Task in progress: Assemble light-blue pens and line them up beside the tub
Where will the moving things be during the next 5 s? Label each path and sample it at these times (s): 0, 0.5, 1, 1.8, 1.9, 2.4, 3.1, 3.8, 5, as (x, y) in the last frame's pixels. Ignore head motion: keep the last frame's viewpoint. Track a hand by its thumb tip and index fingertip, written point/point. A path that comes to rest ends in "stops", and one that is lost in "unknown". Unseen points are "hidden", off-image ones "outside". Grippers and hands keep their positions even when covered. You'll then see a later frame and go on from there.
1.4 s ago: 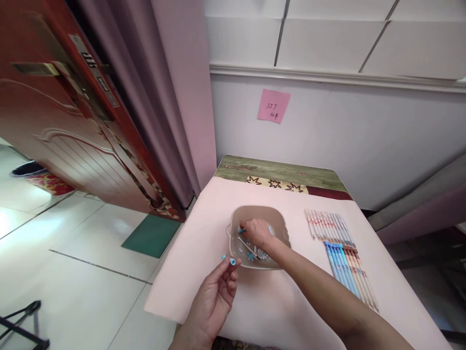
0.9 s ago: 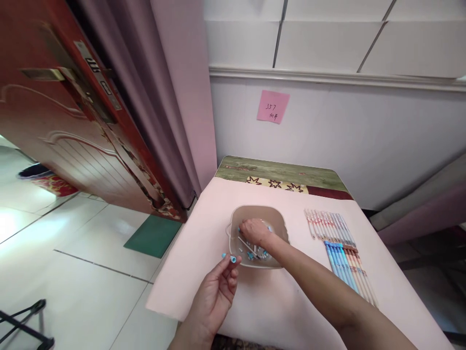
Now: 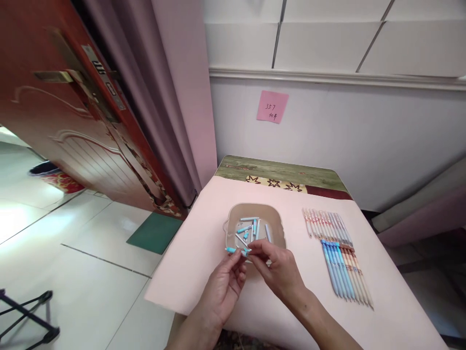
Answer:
light-blue pen upper barrel: (237, 251) (245, 266) (224, 255) (220, 255) (222, 255) (222, 255) (226, 253) (233, 261) (218, 252)
left hand: (241, 252)/(240, 251) (248, 267)/(250, 267) (223, 256)/(224, 254) (221, 255)/(221, 255) (222, 256)/(222, 255) (222, 254)/(222, 255) (224, 253)/(225, 252) (235, 262)/(233, 261) (220, 253)/(221, 250)
right hand: (253, 257)/(248, 249) (249, 281)/(251, 267) (264, 237)/(261, 239) (268, 227)/(267, 228) (266, 228)/(264, 229) (253, 240)/(250, 238) (239, 245)/(237, 245) (241, 265)/(240, 261) (264, 230)/(265, 233)

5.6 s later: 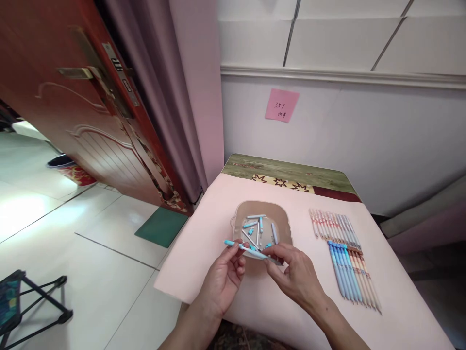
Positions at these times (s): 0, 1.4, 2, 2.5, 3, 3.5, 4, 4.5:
light-blue pen upper barrel: (233, 244) (239, 247) (246, 242) (248, 244) (242, 253) (234, 248) (245, 253) (251, 254)
light-blue pen lower barrel with refill: (268, 259) (262, 261) (270, 264) (268, 264) (260, 274) (235, 283) (235, 287) (240, 283)
left hand: (239, 245)/(241, 241) (250, 249)/(248, 248) (256, 245)/(256, 247) (261, 251)/(262, 252) (254, 258)/(257, 263) (236, 253)/(238, 251) (245, 259)/(246, 260) (251, 262)/(250, 261)
right hand: (269, 261)/(263, 259) (272, 261)/(270, 274) (271, 269)/(270, 263) (273, 272)/(270, 276) (259, 282)/(263, 288) (275, 244)/(269, 242) (268, 234)/(264, 231) (263, 233)/(260, 232)

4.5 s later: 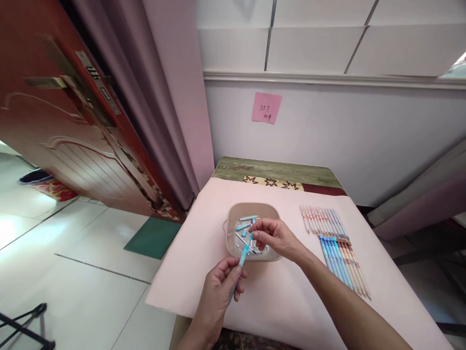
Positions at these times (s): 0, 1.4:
light-blue pen upper barrel: (243, 257) (259, 259)
light-blue pen lower barrel with refill: (233, 288) (269, 296)
left hand: (243, 265)/(243, 265) (266, 273)/(264, 265)
right hand: (253, 235)/(251, 234) (270, 297)/(271, 297)

